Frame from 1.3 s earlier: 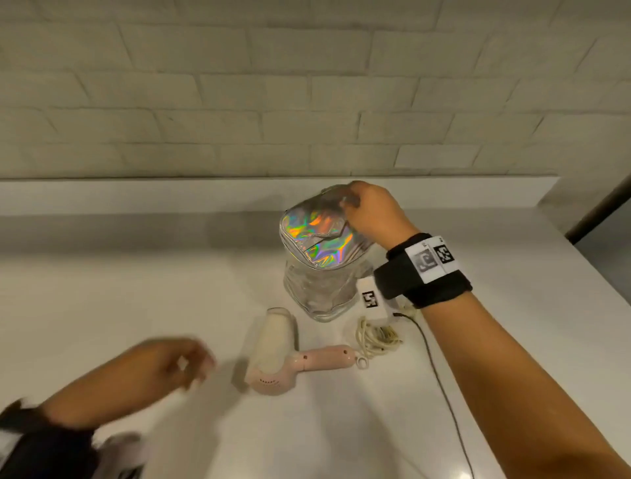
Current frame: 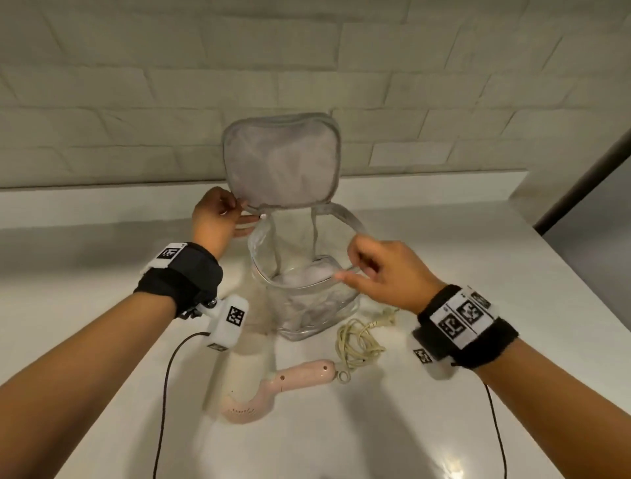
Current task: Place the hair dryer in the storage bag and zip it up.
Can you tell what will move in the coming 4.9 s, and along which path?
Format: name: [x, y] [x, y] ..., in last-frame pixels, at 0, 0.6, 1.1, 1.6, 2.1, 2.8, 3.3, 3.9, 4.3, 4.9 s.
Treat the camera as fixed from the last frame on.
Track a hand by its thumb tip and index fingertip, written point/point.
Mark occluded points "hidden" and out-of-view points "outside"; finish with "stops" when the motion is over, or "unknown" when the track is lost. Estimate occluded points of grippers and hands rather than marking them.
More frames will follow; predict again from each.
clear storage bag with holographic lid: [304, 272] [304, 272] [305, 270] [313, 287] [309, 297] [314, 301] [317, 292] [320, 293] [319, 286] [313, 289]
pink hair dryer with coiled cord: [266, 380] [267, 381] [292, 370] [362, 58] [290, 272] [300, 279] [278, 295] hidden hidden hidden
left hand: [243, 204]/[235, 207] [276, 240]/[259, 191] [259, 240]/[263, 193] [259, 258]/[272, 206] [250, 253]/[259, 197] [255, 260]/[258, 196] [247, 255]/[267, 223] [263, 240]/[274, 239] [238, 264]/[236, 263] [308, 254]/[323, 223]
right hand: [335, 269]/[353, 260] [315, 388]/[310, 347] [355, 388]/[343, 363] [327, 188]/[306, 171] [329, 308]/[321, 298] [310, 296]/[312, 296] [364, 266]/[347, 279] [332, 227]/[334, 228] [335, 219]/[344, 223] [365, 234]/[353, 230]

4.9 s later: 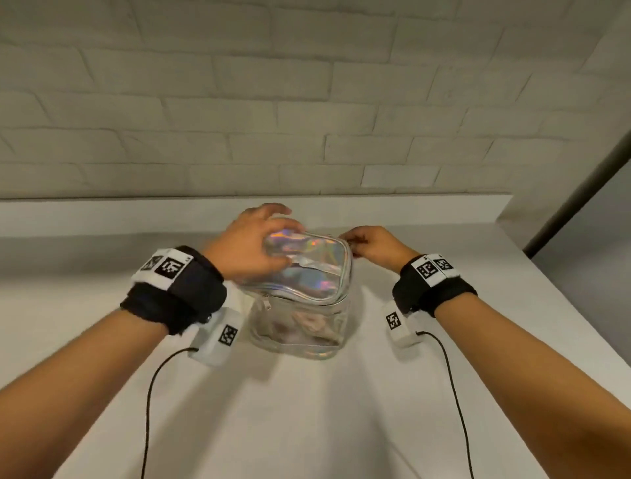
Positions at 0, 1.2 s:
clear storage bag with holographic lid: [301, 294] [351, 298]
left hand: [294, 259]/[309, 232] [301, 280]/[307, 266]
right hand: [352, 247]/[341, 243] [298, 313]/[323, 272]

